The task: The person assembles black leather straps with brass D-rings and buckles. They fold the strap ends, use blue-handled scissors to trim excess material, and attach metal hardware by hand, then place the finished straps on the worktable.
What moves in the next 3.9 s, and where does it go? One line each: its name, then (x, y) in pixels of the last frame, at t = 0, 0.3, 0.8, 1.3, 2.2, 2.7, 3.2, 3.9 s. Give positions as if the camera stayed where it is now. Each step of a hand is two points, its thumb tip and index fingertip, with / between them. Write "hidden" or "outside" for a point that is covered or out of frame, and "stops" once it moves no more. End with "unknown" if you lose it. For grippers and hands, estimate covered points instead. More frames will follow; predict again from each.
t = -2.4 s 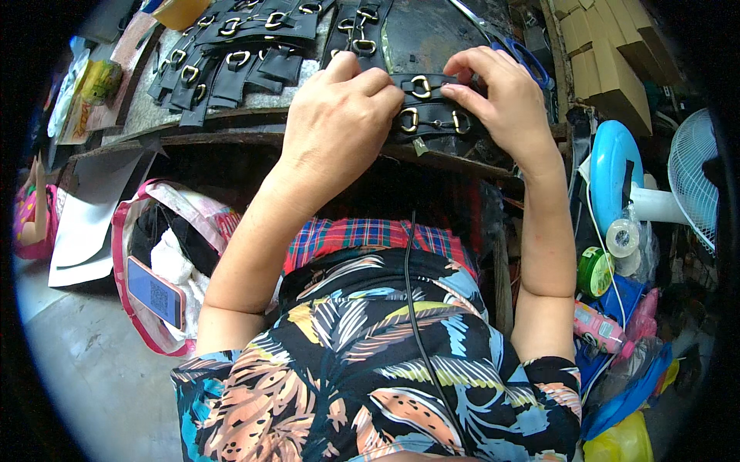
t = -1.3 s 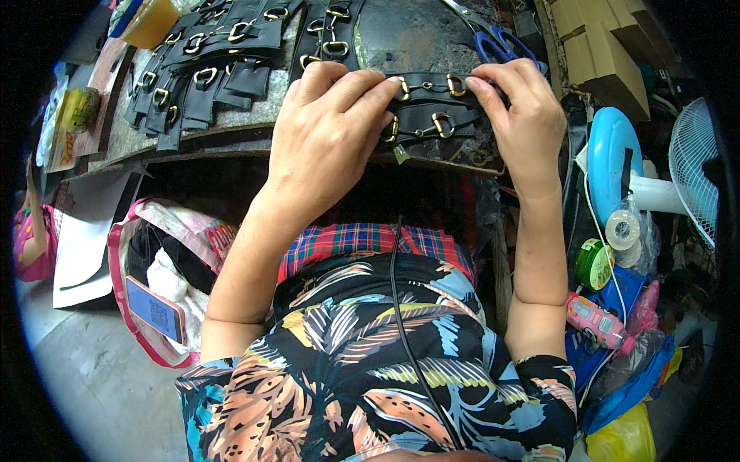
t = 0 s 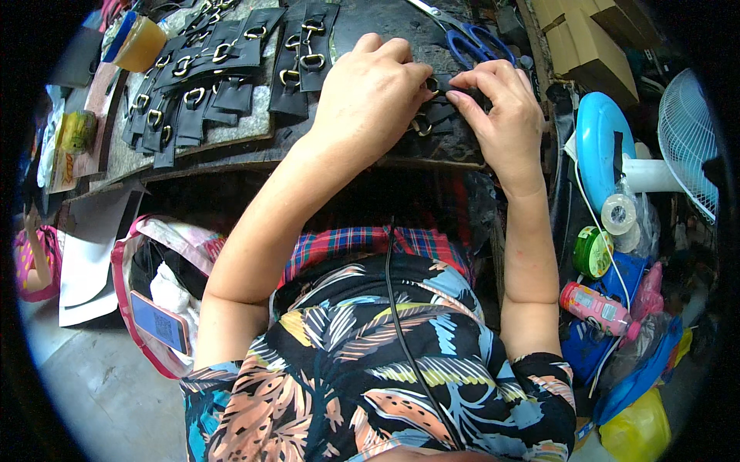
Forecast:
black leather strap with brass horsebit buckle: (425, 85) (425, 84) (412, 72) (410, 58) (415, 49) (406, 35) (402, 40) (397, 66)
left hand: (425, 91)/(422, 71) (419, 88)/(423, 66) (431, 39)/(429, 39) (427, 19)/outside (425, 4)/outside (391, 9)/(392, 7) (385, 28)/(390, 25) (375, 58)/(377, 41)
right hand: (450, 94)/(457, 80) (445, 91)/(450, 80) (451, 43)/(458, 29) (447, 27)/(458, 8) (422, 22)/(433, 15) (402, 26)/(416, 3) (400, 44)/(406, 31) (381, 53)/(391, 54)

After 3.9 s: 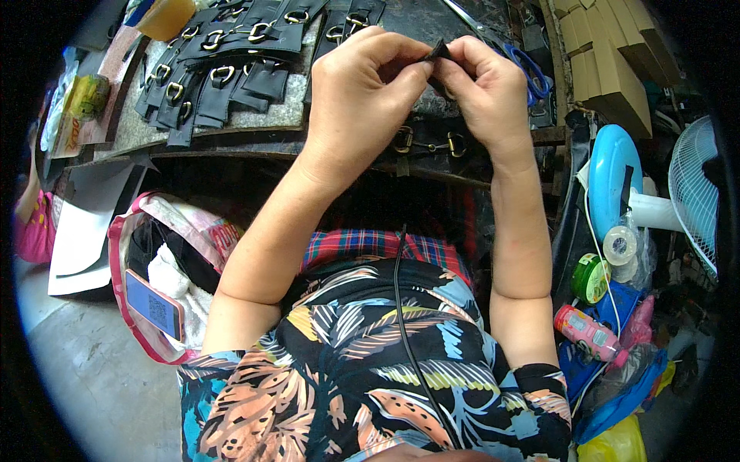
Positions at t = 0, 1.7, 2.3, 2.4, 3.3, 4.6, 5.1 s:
black leather strap with brass horsebit buckle: (438, 76) (442, 113) (456, 108) (460, 108) (424, 106) (397, 98) (397, 103)
left hand: (419, 64)/(423, 48) (423, 113)/(431, 98) (430, 114)/(445, 100) (434, 115)/(447, 101) (388, 112)/(399, 93) (385, 112)/(372, 104) (356, 108)/(366, 96)
right hand: (423, 60)/(431, 62) (477, 113)/(489, 113) (477, 110)/(487, 105) (480, 109)/(484, 102) (466, 120)/(479, 102) (407, 116)/(408, 106) (405, 112)/(409, 102)

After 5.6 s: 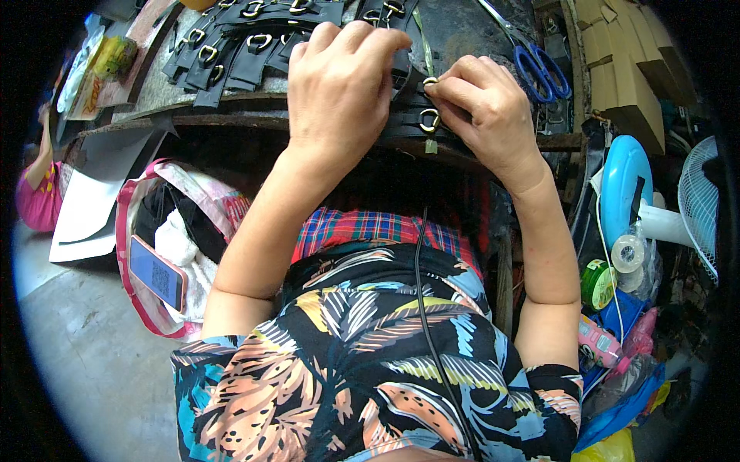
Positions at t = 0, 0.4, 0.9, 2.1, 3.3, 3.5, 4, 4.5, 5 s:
black leather strap with brass horsebit buckle: (425, 87) (456, 91) (454, 92) (479, 103) (456, 94) stops
left hand: (390, 64)/(405, 39) (399, 86)/(412, 76) (377, 106)/(405, 84) (458, 137)/(474, 108) (397, 110)/(405, 99) (399, 107)/(404, 99) stops
right hand: (437, 98)/(438, 87) (495, 100)/(494, 85) (505, 119)/(504, 107) (506, 116)/(511, 104) (492, 121)/(501, 105) (486, 121)/(494, 100) (454, 137)/(472, 98) (446, 169)/(459, 125) (452, 148)/(468, 109)

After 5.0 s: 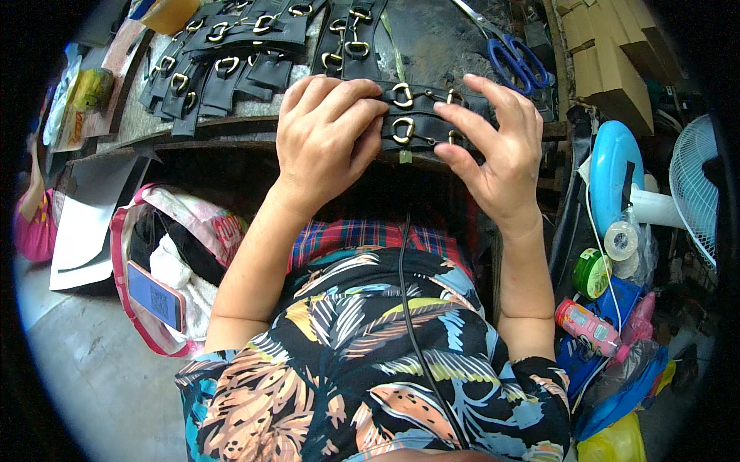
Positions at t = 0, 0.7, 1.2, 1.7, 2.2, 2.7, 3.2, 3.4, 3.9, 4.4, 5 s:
black leather strap with brass horsebit buckle: (428, 95) (426, 93) (429, 97) (430, 101) (420, 102) (428, 110) (428, 111) (440, 125) stops
black leather strap with brass horsebit buckle: (428, 135) (428, 135) (428, 135) (428, 135) (428, 135) (428, 135) (428, 135) (428, 135) (428, 133) (447, 131) (464, 142)
left hand: (376, 118)/(377, 108) (371, 118)/(370, 104) (373, 118)/(384, 96) (412, 105)/(416, 90) (385, 104)/(404, 93) (381, 90)/(395, 83) (372, 88)/(387, 79) (344, 77)/(362, 56) (387, 139)/(403, 125) (421, 128)/(424, 116) (439, 146)/(447, 119)
right hand: (427, 154)/(442, 112) (419, 168)/(433, 126) (448, 128)/(458, 92) (446, 102)/(447, 95) (443, 103)/(439, 96) (469, 103)/(464, 94) (460, 107)/(448, 91) (454, 132)/(438, 117) (468, 148)/(480, 130) (475, 140)/(485, 134) (482, 141)/(493, 134)

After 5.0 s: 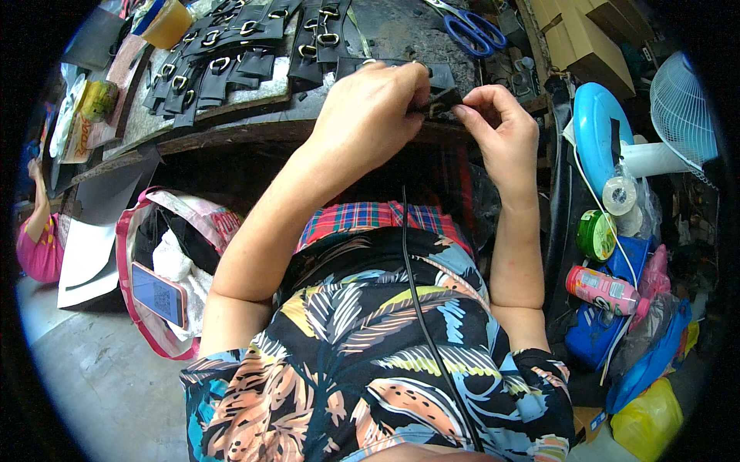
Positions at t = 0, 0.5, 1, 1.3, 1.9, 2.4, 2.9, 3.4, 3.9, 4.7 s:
black leather strap with brass horsebit buckle: (434, 105) (452, 138) (443, 129) (445, 132) (449, 137) (448, 145) (446, 149) (441, 138) (438, 140) (449, 143)
left hand: (413, 116)/(416, 89) (442, 122)/(443, 108) (416, 91)/(426, 90) (428, 106)/(431, 96) (427, 117)/(426, 99) (429, 123)/(430, 110) (429, 128)/(431, 113) (409, 106)/(415, 100) (409, 110)/(416, 107) (431, 130)/(440, 114)
right hand: (454, 107)/(463, 100) (452, 114)/(467, 74) (442, 117)/(447, 99) (436, 113)/(447, 96) (431, 108)/(437, 114) (431, 113)/(436, 120) (435, 117)/(440, 125) (431, 120)/(440, 101) (435, 124)/(449, 117) (437, 114)/(439, 118)

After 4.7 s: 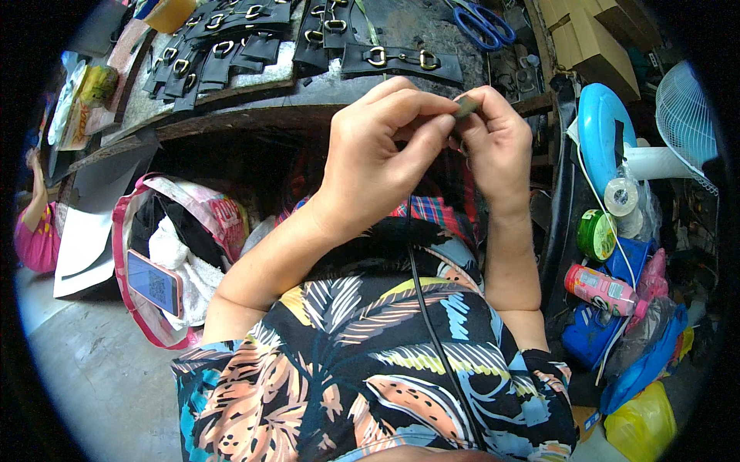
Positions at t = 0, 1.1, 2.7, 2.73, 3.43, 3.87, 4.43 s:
black leather strap with brass horsebit buckle: (457, 134) (427, 139) (427, 99) (426, 99) (438, 100) (428, 99) (410, 99)
left hand: (439, 120)/(449, 105) (424, 93)/(433, 88) (408, 114)/(421, 100) (409, 116)/(422, 104) (411, 117)/(424, 99) (414, 114)/(420, 107) (391, 101)/(406, 77)
right hand: (445, 104)/(447, 109) (453, 116)/(458, 104) (442, 99)/(457, 103) (440, 102)/(454, 105) (452, 116)/(463, 98) (435, 104)/(442, 94) (452, 130)/(454, 107)

